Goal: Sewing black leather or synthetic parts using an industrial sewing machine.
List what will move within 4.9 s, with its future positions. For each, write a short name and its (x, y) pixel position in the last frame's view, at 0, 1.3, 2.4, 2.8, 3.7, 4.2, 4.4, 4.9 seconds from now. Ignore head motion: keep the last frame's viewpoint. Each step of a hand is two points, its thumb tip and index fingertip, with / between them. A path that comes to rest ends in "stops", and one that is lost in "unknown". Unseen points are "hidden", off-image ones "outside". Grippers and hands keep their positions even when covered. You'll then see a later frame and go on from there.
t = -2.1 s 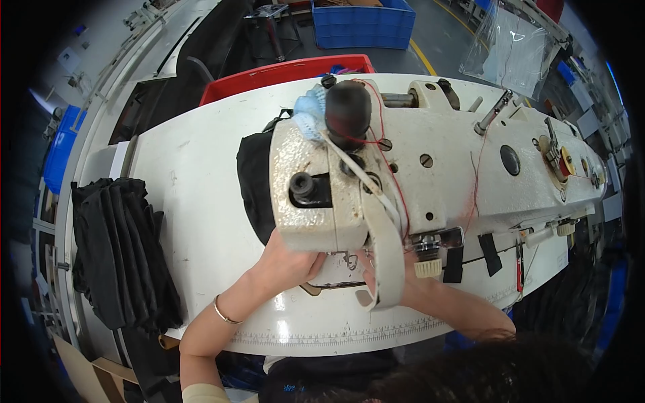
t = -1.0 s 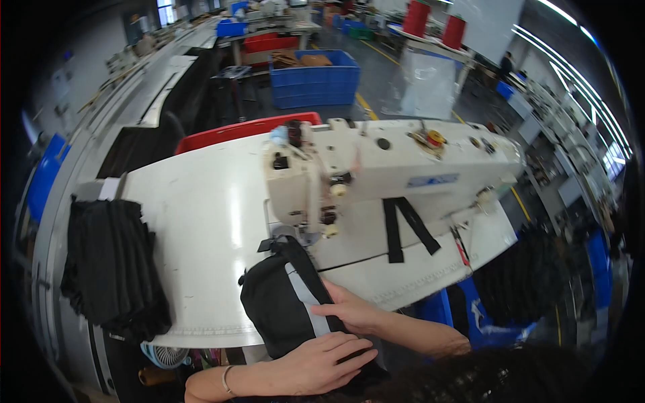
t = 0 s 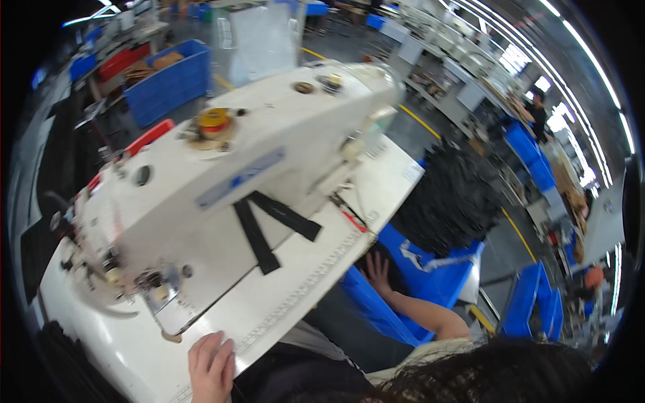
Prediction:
black fabric pouch with gray stripe: hidden hidden (143, 375) (172, 351) (163, 338) (155, 322) stops
black zipper strip: (286, 216) (286, 216) (286, 216) (286, 216) (286, 216) (289, 221) (290, 222) (324, 250)
black zipper strip: (256, 237) (256, 237) (256, 237) (256, 237) (256, 237) (256, 237) (256, 237) (255, 265)

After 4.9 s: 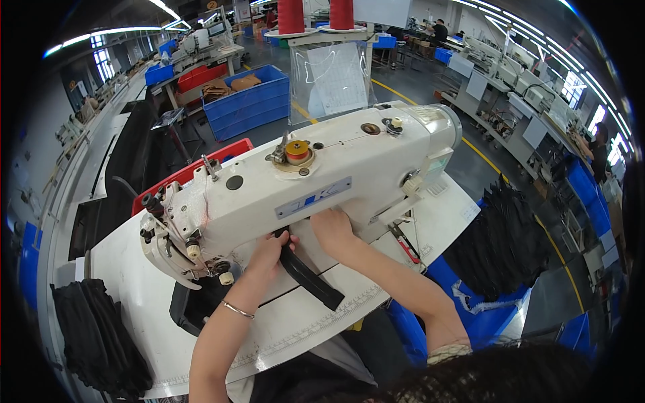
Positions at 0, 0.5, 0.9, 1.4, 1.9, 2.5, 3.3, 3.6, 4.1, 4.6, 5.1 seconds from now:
black fabric pouch with gray stripe: (200, 302) (200, 302) (200, 302) (200, 302) (200, 302) (200, 302) (173, 303) (170, 301) (164, 293) stops
black zipper strip: (369, 269) (404, 306) (317, 323) (226, 382) (248, 383) outside (259, 348) (253, 337) (245, 321) stops
black zipper strip: (307, 276) (325, 248) (300, 261) stops
left hand: (288, 231)/(291, 225) (309, 201)/(311, 194) (290, 294)/(303, 299) (239, 370)/(236, 356) (148, 390)/(147, 385) (228, 398)/outside (226, 318)/(227, 302) (228, 322)/(233, 306) stops
right hand: (323, 221)/(323, 219) (409, 299)/(389, 296) (339, 325)/(321, 314) (259, 363)/(251, 352) (442, 299)/(433, 294) outside (273, 315)/(262, 306) (280, 317)/(274, 312) (269, 326)/(265, 323) (265, 330)/(260, 324) (270, 321)/(263, 319)

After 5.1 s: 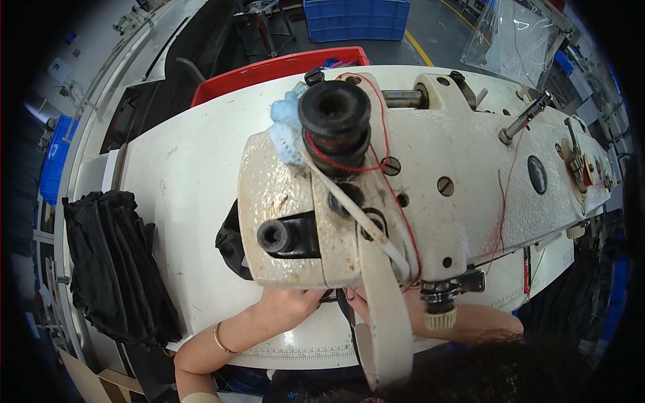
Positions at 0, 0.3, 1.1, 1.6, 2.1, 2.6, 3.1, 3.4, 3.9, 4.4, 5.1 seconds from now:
black fabric pouch with gray stripe: (230, 241) (230, 243) (236, 229) (235, 228) (252, 246) (235, 267) (252, 292) (252, 295) (269, 265) (288, 297) (279, 317)
black zipper strip: (347, 312) (348, 313) (352, 321) (352, 321) (353, 335) hidden hidden hidden (347, 287) (357, 295) (355, 306)
left hand: (313, 291)/(331, 272) (316, 292)/(334, 275) (316, 288)/(331, 264) (316, 283)/(329, 266) (308, 294)/(318, 280) (306, 293)/(322, 275) (320, 308)/(333, 291) (323, 307)/(336, 292) (320, 318)/(318, 312) (314, 337)/(313, 329) (298, 341)/(301, 331)
right hand: (367, 303)/(359, 299) (361, 307)/(356, 302) (353, 290)/(342, 273) (360, 294)/(349, 281) (369, 299)/(354, 291) (363, 305)/(351, 292) (366, 317)/(352, 300) (366, 312)/(354, 297) (358, 336)/(342, 332) (374, 323)/(356, 312) (361, 367)/(355, 348)

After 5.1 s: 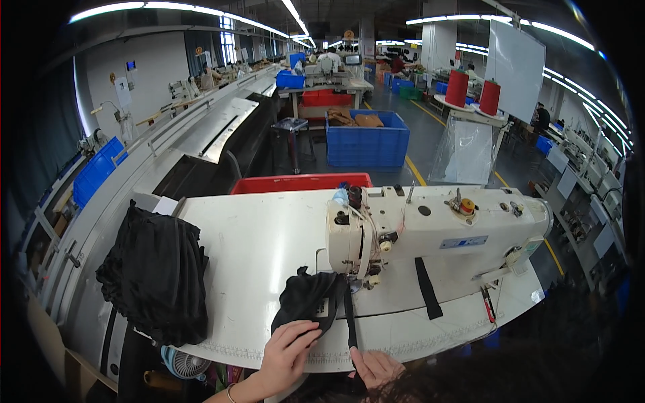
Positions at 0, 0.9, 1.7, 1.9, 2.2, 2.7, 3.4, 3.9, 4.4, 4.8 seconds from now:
black fabric pouch with gray stripe: (305, 305) (306, 327) (305, 331) (306, 331) (311, 326) (307, 327) hidden hidden (291, 301) (289, 227)
black zipper strip: (351, 322) (344, 345) (344, 346) (343, 346) (347, 343) (343, 326) (355, 346) (363, 361) (367, 369) (368, 365)
left hand: (309, 342)/(313, 331) (326, 379)/(337, 367) (328, 380)/(339, 367) (328, 380)/(339, 367) (330, 376)/(340, 363) (328, 349)/(339, 335) (318, 321)/(333, 308) (325, 330)/(333, 315) (318, 324)/(337, 307) (318, 312)/(330, 299)
right hand: (354, 378)/(350, 354) (360, 390)/(353, 375) (360, 395)/(352, 379) (358, 396)/(352, 380) (358, 395)/(354, 378) (360, 361)/(354, 343) (363, 336)/(362, 331) (357, 337)/(358, 333) (354, 337)/(359, 330) (356, 318)/(354, 312)

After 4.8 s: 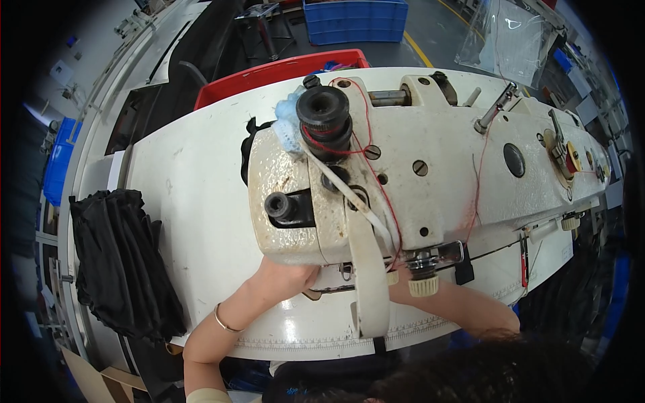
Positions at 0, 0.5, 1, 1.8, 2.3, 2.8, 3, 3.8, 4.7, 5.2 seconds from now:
black fabric pouch with gray stripe: (251, 151) (264, 267) (237, 288) (233, 301) (231, 253) (234, 243) (228, 247) (265, 257) (253, 256) (233, 253)
black zipper strip: (379, 345) (339, 360) (345, 315) (333, 313) (331, 302) (342, 306) (337, 310) (351, 320) (345, 303) (338, 314)
left hand: (311, 271)/(325, 253) (312, 319)/(328, 294) (289, 299)/(286, 273) (316, 285)/(322, 269) (312, 226)/(319, 204) (328, 227)/(329, 194) (320, 238)/(321, 203) (243, 311)/(252, 290) (327, 273)/(323, 254) (314, 276)/(323, 260)
right hand: (363, 276)/(361, 266) (354, 359)/(333, 350) (318, 262)/(318, 259) (342, 314)/(334, 305) (352, 277)/(336, 262) (368, 290)/(348, 279) (369, 287)/(353, 275) (300, 261)/(295, 241) (355, 337)/(336, 309) (363, 283)/(356, 279)

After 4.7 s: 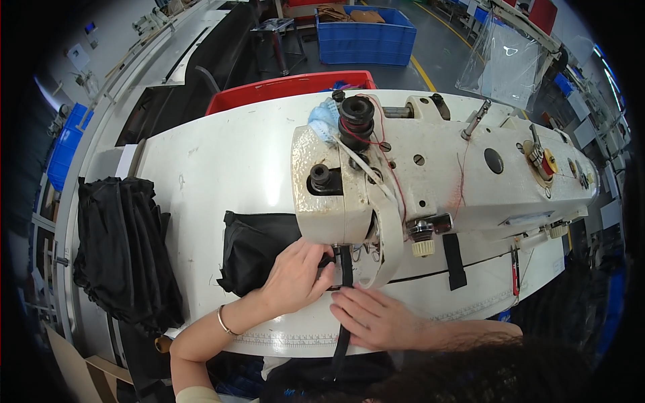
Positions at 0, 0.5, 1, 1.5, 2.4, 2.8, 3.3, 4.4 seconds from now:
black fabric pouch with gray stripe: (262, 250) (240, 248) (232, 250) (229, 255) (244, 260) (237, 238) (241, 235) (256, 234)
black zipper strip: (346, 302) (338, 313) (340, 307) (341, 301) (340, 312) (339, 315) (338, 313) (340, 306)
left hand: (331, 270)/(328, 252) (317, 276)/(326, 260) (316, 284)/(324, 268) (317, 285)/(327, 267) (321, 285)/(333, 270) (318, 272)/(334, 257) (323, 268)/(335, 253) (326, 265)/(335, 252)
right hand: (354, 337)/(337, 306) (363, 285)/(357, 280) (357, 296)/(359, 294) (359, 299)/(364, 298) (364, 295)/(358, 285) (354, 289)/(350, 281) (361, 291)/(351, 279) (360, 275)/(344, 266)

